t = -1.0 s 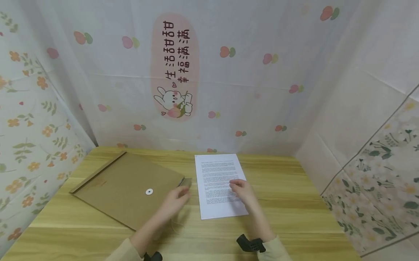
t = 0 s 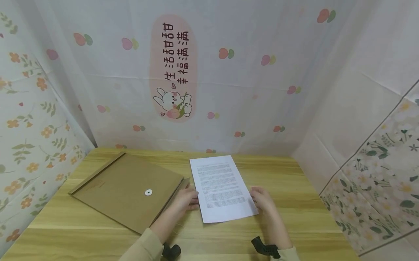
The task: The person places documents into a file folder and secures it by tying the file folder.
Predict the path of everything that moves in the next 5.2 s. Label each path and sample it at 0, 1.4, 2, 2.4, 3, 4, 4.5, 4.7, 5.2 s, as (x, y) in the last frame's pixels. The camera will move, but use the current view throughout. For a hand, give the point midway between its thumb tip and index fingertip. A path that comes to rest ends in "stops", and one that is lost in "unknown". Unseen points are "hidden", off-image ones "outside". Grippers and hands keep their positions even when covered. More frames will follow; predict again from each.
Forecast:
white printed document: (221, 188) (216, 160) (221, 169) (223, 180) (218, 193) (220, 202) (220, 201) (219, 200) (214, 199)
left hand: (200, 194) (204, 183) (179, 172) (179, 180) (173, 192) (159, 210) (160, 214) (161, 214) (164, 213)
right hand: (254, 191) (236, 192) (256, 192) (263, 193) (259, 206) (262, 210) (261, 210) (260, 209) (255, 208)

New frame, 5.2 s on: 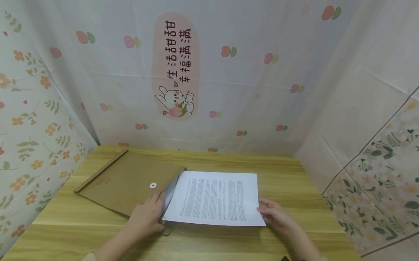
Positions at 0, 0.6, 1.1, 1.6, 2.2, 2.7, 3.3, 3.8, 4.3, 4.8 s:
white printed document: (215, 198) (200, 197) (192, 199) (184, 196) (177, 193) (173, 193) (170, 194) (172, 195) hidden hidden
left hand: (166, 211) (166, 211) (166, 212) (166, 214) (166, 214) (165, 214) (165, 214) (167, 216) (166, 219) (140, 190)
right hand: (257, 207) (239, 207) (217, 204) (197, 199) (183, 195) (175, 194) (172, 193) (175, 195) (183, 191) (192, 190)

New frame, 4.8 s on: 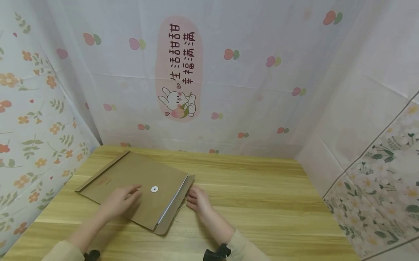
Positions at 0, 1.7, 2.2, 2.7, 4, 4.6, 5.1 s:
brown string-tie file folder: (136, 188) (139, 188) (148, 186) (159, 172) (208, 157) (223, 159) (216, 176)
right hand: (193, 190) (188, 204) (195, 203) (210, 189) (243, 165) (258, 156) (248, 158)

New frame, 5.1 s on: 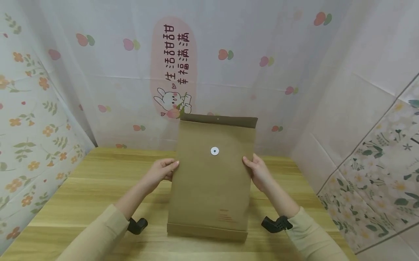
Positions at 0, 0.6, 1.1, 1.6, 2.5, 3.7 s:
brown string-tie file folder: (212, 175) (209, 181) (208, 182) (207, 184) (208, 188) (208, 188)
left hand: (183, 165) (181, 140) (182, 138) (176, 127) (186, 139) (185, 139)
right hand: (244, 157) (247, 150) (249, 131) (241, 135) (230, 134) (207, 169)

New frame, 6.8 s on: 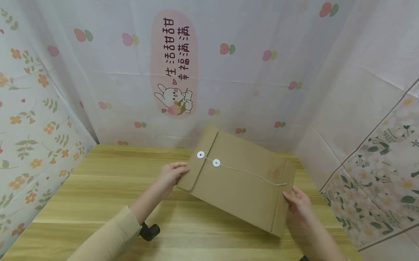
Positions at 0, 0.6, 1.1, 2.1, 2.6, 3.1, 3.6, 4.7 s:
brown string-tie file folder: (240, 179) (252, 198) (255, 204) stops
left hand: (193, 168) (209, 210) (214, 218) (211, 216) (213, 203) (214, 203) unknown
right hand: (286, 189) (297, 193) (299, 197) (297, 199) (296, 196) (271, 189) (256, 199) (262, 210)

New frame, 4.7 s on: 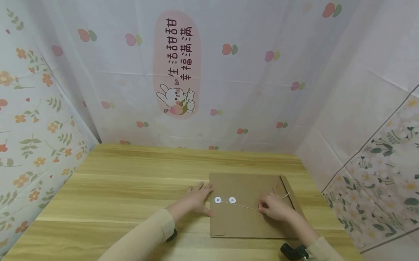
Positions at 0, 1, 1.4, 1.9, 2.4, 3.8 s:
right hand: (263, 211) (242, 183) (223, 181) (216, 185) (217, 181) (224, 184)

